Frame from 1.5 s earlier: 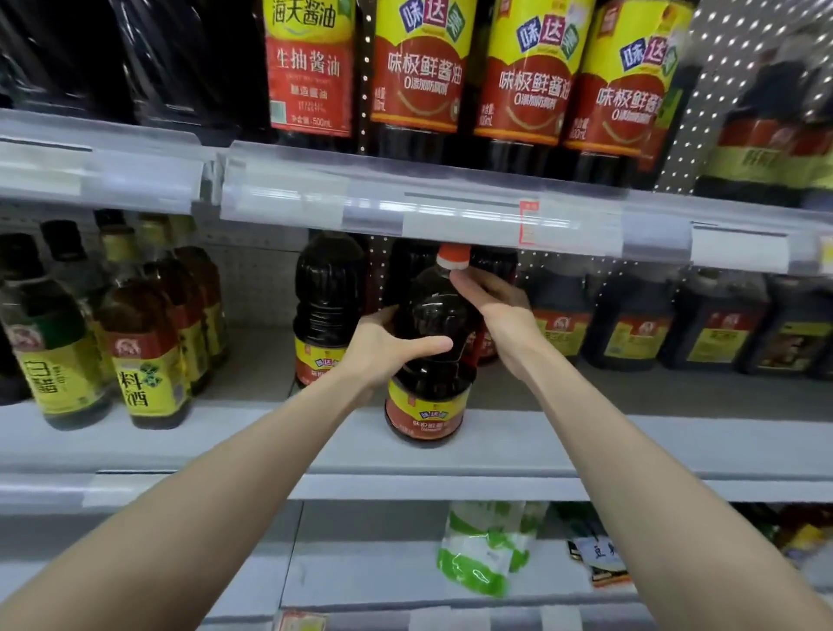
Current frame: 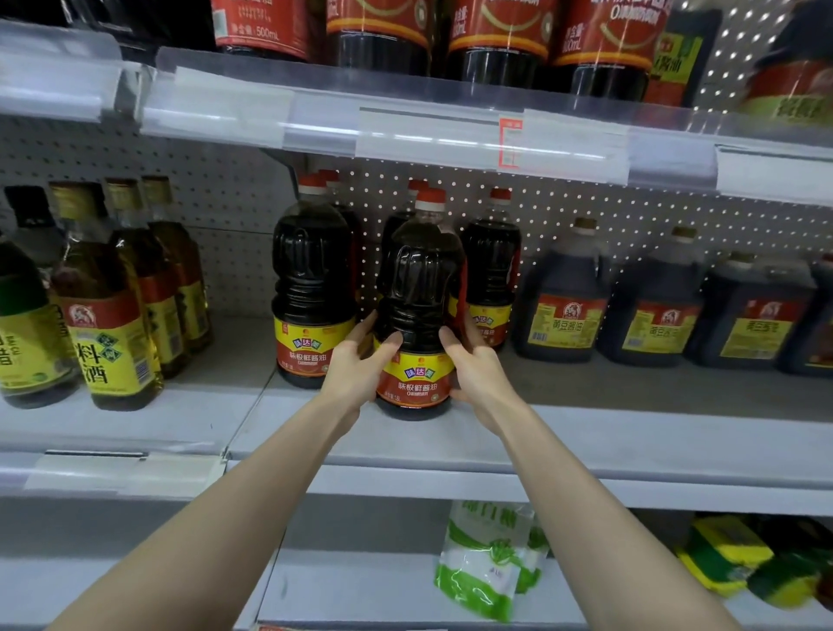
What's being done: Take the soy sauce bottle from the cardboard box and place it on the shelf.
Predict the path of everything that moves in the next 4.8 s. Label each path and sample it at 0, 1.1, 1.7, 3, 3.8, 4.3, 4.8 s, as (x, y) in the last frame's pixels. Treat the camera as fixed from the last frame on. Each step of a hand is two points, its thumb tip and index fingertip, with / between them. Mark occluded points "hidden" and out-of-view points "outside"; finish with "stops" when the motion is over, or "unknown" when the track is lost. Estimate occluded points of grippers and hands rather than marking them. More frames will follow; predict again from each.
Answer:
large red-capped soy sauce bottle: (420, 310) (414, 289) (413, 285) hidden hidden hidden hidden
left hand: (397, 330)/(373, 308) (389, 346)/(374, 332) (387, 347)/(374, 333) outside outside outside outside
right hand: (440, 325)/(460, 306) (436, 342)/(443, 336) (430, 346)/(441, 332) outside outside outside outside

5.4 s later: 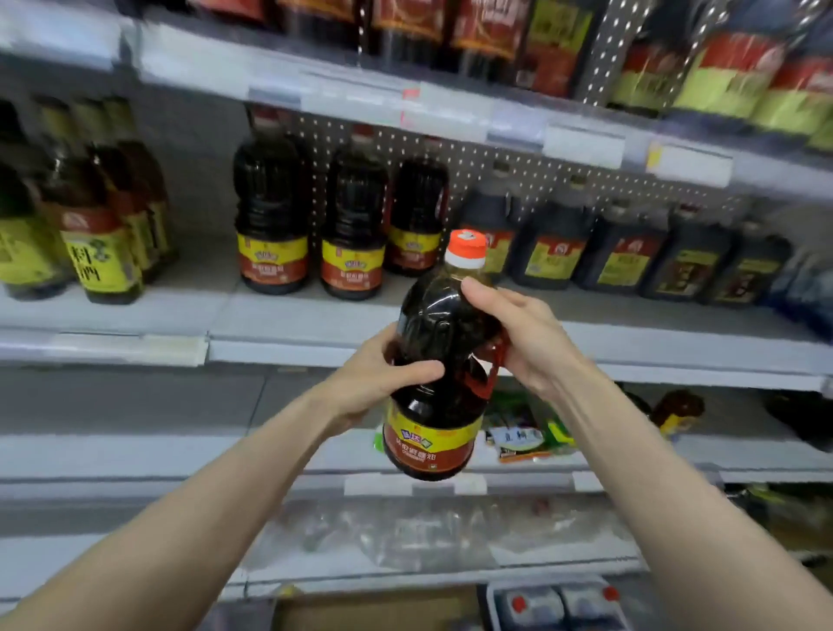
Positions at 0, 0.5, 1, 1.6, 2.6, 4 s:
large red-capped soy sauce bottle: (444, 360) (500, 226) (474, 201) (459, 208) (449, 199) (446, 197)
left hand: (444, 372)/(438, 331) (480, 252)/(461, 219) (459, 215)/(436, 194) (430, 240)/(413, 218) (422, 227)/(402, 207) (423, 219)/(401, 201)
right hand: (460, 296)/(451, 297) (484, 193)/(481, 179) (460, 166)/(461, 154) (460, 228)/(468, 213) (450, 220)/(460, 209) (447, 214)/(457, 206)

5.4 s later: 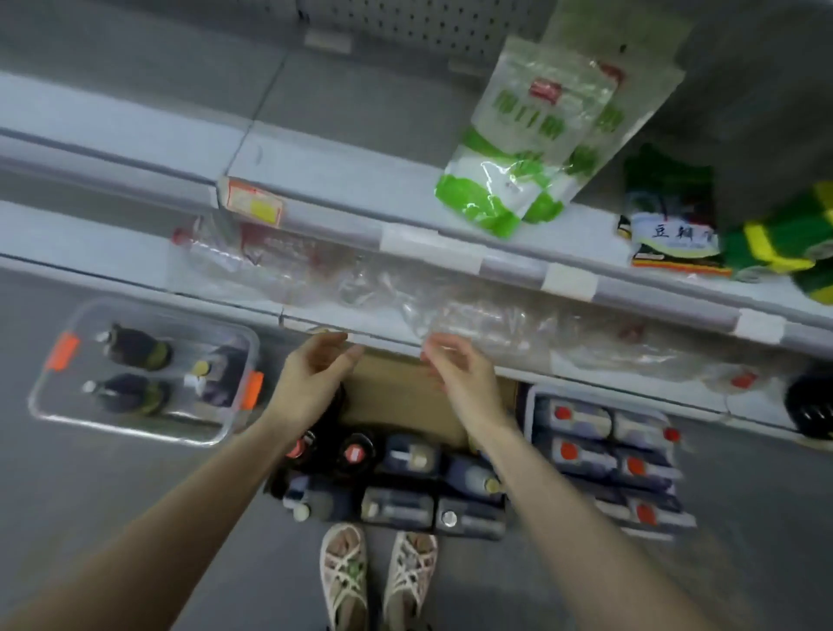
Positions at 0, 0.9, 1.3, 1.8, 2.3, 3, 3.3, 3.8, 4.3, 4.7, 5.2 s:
large red-capped soy sauce bottle: (357, 453) (351, 456) (348, 448) (351, 442) (384, 380) hidden hidden hidden outside outside outside
left hand: (359, 351)/(354, 341) (317, 460)/(318, 460) (319, 450)/(323, 451) (318, 438)/(323, 441) (353, 347)/(346, 316) unknown
right hand: (422, 347)/(423, 342) (343, 456)/(368, 458) (341, 430)/(371, 441) (354, 411)/(368, 410) (377, 274)/(385, 294) unknown

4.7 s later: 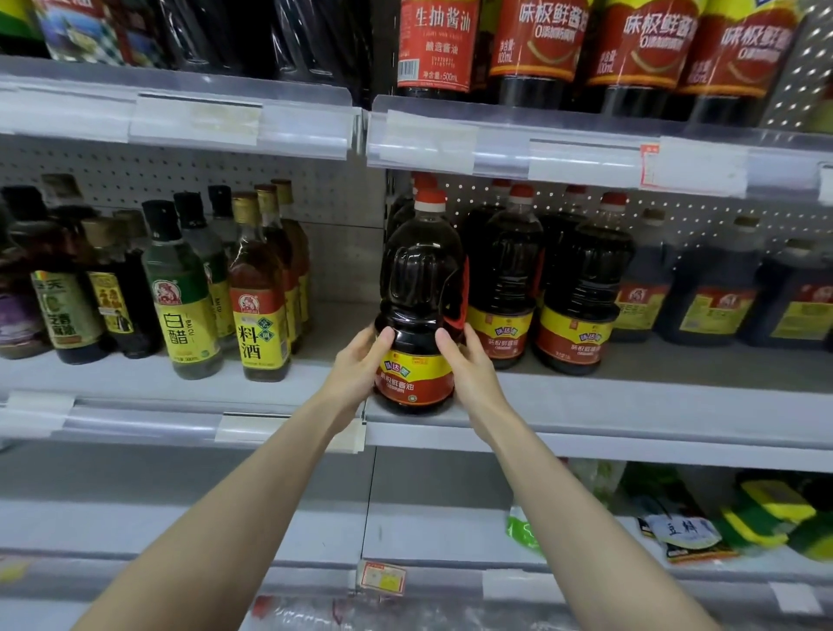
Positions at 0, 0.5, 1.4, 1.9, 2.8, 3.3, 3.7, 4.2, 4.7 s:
left hand: (392, 326)/(394, 313) (399, 332)/(387, 318) (400, 357)/(388, 339) (401, 363)/(385, 344) (410, 371)/(388, 353) (430, 594)/(409, 579) outside outside outside
right hand: (435, 325)/(455, 311) (444, 326)/(445, 320) (450, 340)/(452, 342) (450, 342)/(451, 343) (467, 361)/(471, 357) (489, 576)/(486, 576) outside outside outside

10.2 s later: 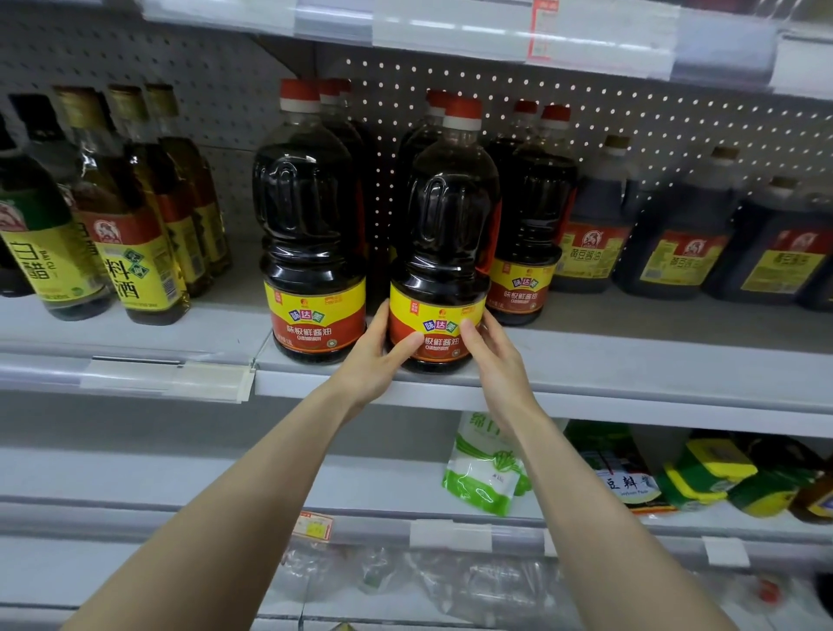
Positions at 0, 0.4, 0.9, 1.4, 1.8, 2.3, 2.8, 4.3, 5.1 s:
large red-capped soy sauce bottle: (446, 238) (446, 231) (432, 262) stops
large red-capped soy sauce bottle: hidden hidden outside outside outside outside outside (603, 275) (574, 260)
left hand: (424, 334)/(407, 293) (422, 329)/(402, 293) (362, 491)/(350, 471) outside outside outside outside (615, 277)/(579, 244) (567, 290)/(531, 244)
right hand: (458, 319)/(467, 295) (461, 321)/(471, 298) (420, 486)/(425, 476) outside outside outside outside (649, 189)/(629, 174) (623, 188)/(607, 171)

